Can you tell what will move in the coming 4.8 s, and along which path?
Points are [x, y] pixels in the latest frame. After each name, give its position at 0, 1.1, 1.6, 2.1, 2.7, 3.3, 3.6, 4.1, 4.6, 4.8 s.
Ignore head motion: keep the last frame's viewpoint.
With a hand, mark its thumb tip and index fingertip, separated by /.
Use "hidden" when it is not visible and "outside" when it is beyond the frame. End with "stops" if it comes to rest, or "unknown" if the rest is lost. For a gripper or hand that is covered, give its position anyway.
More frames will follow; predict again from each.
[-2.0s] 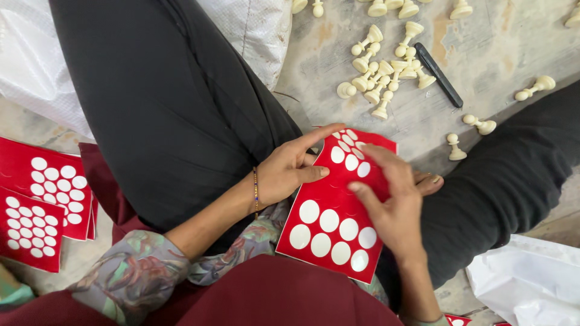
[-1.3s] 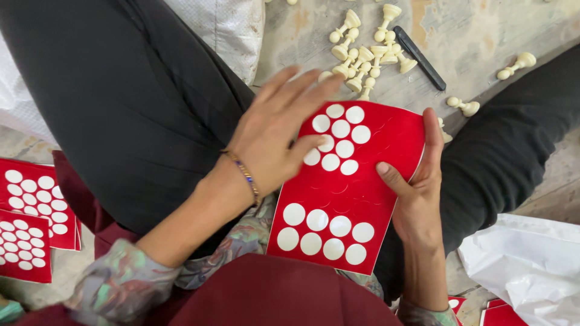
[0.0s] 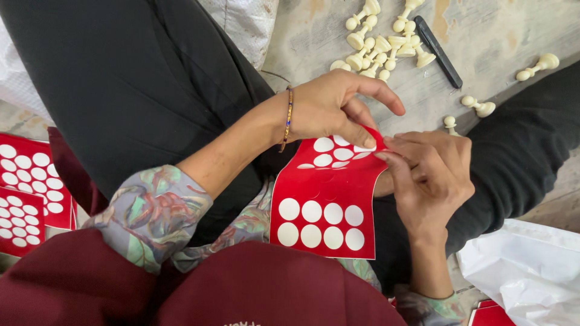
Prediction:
cream chess pawn: [340, 67] [340, 67] [340, 67] [340, 67] [340, 67] [364, 91] [381, 130] [386, 124] [384, 124] [378, 113]
round red felt sticker: hidden hidden hidden hidden hidden [383, 124] [394, 119] [393, 120] [391, 121] [385, 112]
left hand: [367, 146]/[401, 114] [369, 142]/[391, 124] [369, 142]/[388, 126] [374, 143]/[374, 144] [338, 128]/[341, 118] [346, 91]/[348, 80] [362, 125]/[372, 117] [365, 120]/[377, 116] [364, 118]/[375, 115] [359, 110]/[371, 104]
right hand: [386, 154]/[393, 147] [385, 154]/[396, 167] [395, 153]/[399, 157] [380, 153]/[392, 146] [374, 147]/[366, 145] [393, 128]/[387, 127] [402, 127]/[403, 122] [398, 131]/[403, 124] [396, 132]/[400, 123] [382, 138]/[390, 119]

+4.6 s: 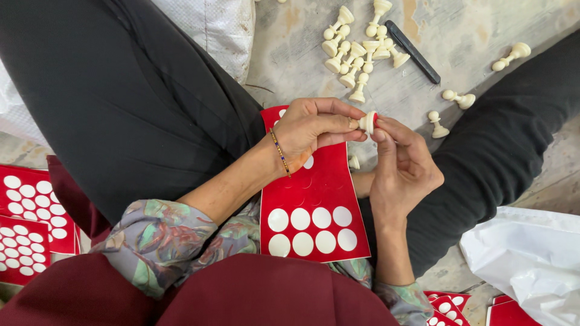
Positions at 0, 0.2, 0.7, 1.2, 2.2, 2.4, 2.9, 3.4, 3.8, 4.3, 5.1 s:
red sticker sheet with white circles: [311, 186] [311, 186] [311, 186] [308, 186] [313, 192] [312, 192] [316, 190] [325, 183] [335, 185] stops
cream chess pawn: [365, 123] [358, 113] [363, 129] hidden hidden hidden hidden hidden hidden hidden hidden
cream chess pawn: [360, 88] [360, 88] [360, 88] [360, 88] [360, 88] [360, 88] [360, 88] [357, 89] [370, 97] [402, 95] [402, 101]
round red felt sticker: hidden hidden hidden hidden hidden hidden hidden [372, 126] [389, 114] [396, 107] [402, 108]
left hand: [349, 120]/[360, 117] [344, 113]/[354, 107] [349, 128]/[357, 121] [327, 105]/[323, 80] [347, 148]/[384, 111] [347, 151]/[386, 115] [342, 142]/[374, 113] [345, 94]/[363, 83] [369, 96]/[373, 92] [394, 94]/[409, 86] [395, 104]/[408, 90]
right hand: [381, 130]/[383, 121] [367, 138]/[373, 118] [371, 149]/[378, 120] outside [372, 154]/[374, 140] [374, 158]/[375, 147] [387, 156]/[389, 154] [373, 139]/[379, 131] [395, 122]/[397, 116] [405, 107]/[407, 105] [411, 102]/[412, 103]

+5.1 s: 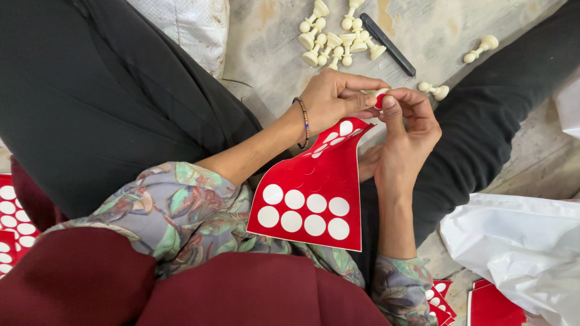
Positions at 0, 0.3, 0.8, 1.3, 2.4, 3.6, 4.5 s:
red sticker sheet with white circles: [317, 181] [317, 181] [317, 181] [314, 172] [340, 169] [332, 181] [375, 180]
cream chess pawn: [380, 94] [377, 99] [362, 100] hidden hidden hidden hidden
cream chess pawn: [336, 58] [336, 58] [336, 58] [336, 58] [336, 58] [336, 58] [345, 89]
round red felt sticker: [381, 101] [379, 103] [363, 102] hidden hidden hidden hidden
left hand: [374, 98]/[386, 84] [370, 103]/[385, 87] [355, 111]/[365, 90] [340, 122]/[356, 71] [338, 132]/[350, 83] [341, 145]/[349, 101] [344, 75]/[347, 72]
right hand: [388, 95]/[390, 96] [382, 101]/[410, 91] [361, 114]/[374, 95] unknown

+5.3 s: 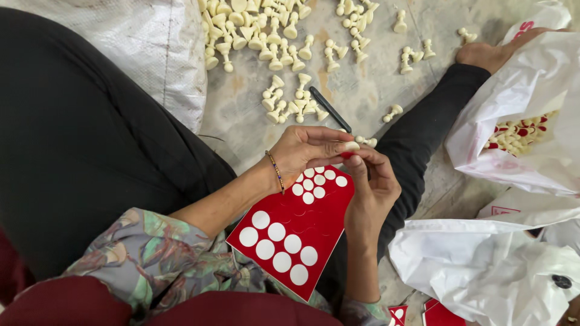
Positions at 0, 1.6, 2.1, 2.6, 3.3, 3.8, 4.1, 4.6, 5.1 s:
red sticker sheet with white circles: [295, 222] [295, 222] [295, 222] [295, 222] [333, 160] [304, 223] [310, 234] [325, 244] [318, 248]
cream chess pawn: [349, 147] [383, 155] hidden hidden hidden hidden hidden hidden hidden
left hand: [340, 146]/[350, 139] [365, 177]/[369, 171] unknown
right hand: [356, 158]/[355, 153] [391, 170]/[393, 161] [399, 159]/[408, 146] [353, 170]/[358, 156] [334, 157]/[339, 129] [353, 211]/[364, 170] [350, 214]/[367, 176] [378, 215]/[392, 181] [348, 216]/[352, 203]

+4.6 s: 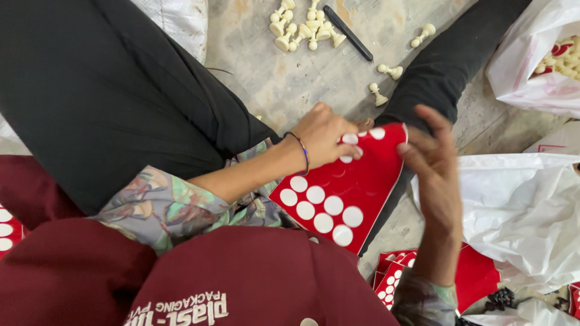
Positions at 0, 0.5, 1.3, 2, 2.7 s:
red sticker sheet with white circles: [342, 183] [334, 184] [329, 178] [318, 162] [318, 162]
cream chess pawn: [286, 37] [286, 37] [286, 37] [303, 47] [353, 92]
round red felt sticker: hidden hidden hidden [351, 117] [353, 101]
left hand: [359, 158]/[346, 145] [355, 158]/[353, 147] [348, 141]/[340, 131] [312, 50]/[312, 46] [347, 88]/[356, 86]
right hand: [400, 150]/[417, 111] [366, 151]/[371, 136] [382, 134]/[386, 132] [347, 124]/[349, 121] [357, 98]/[361, 96]

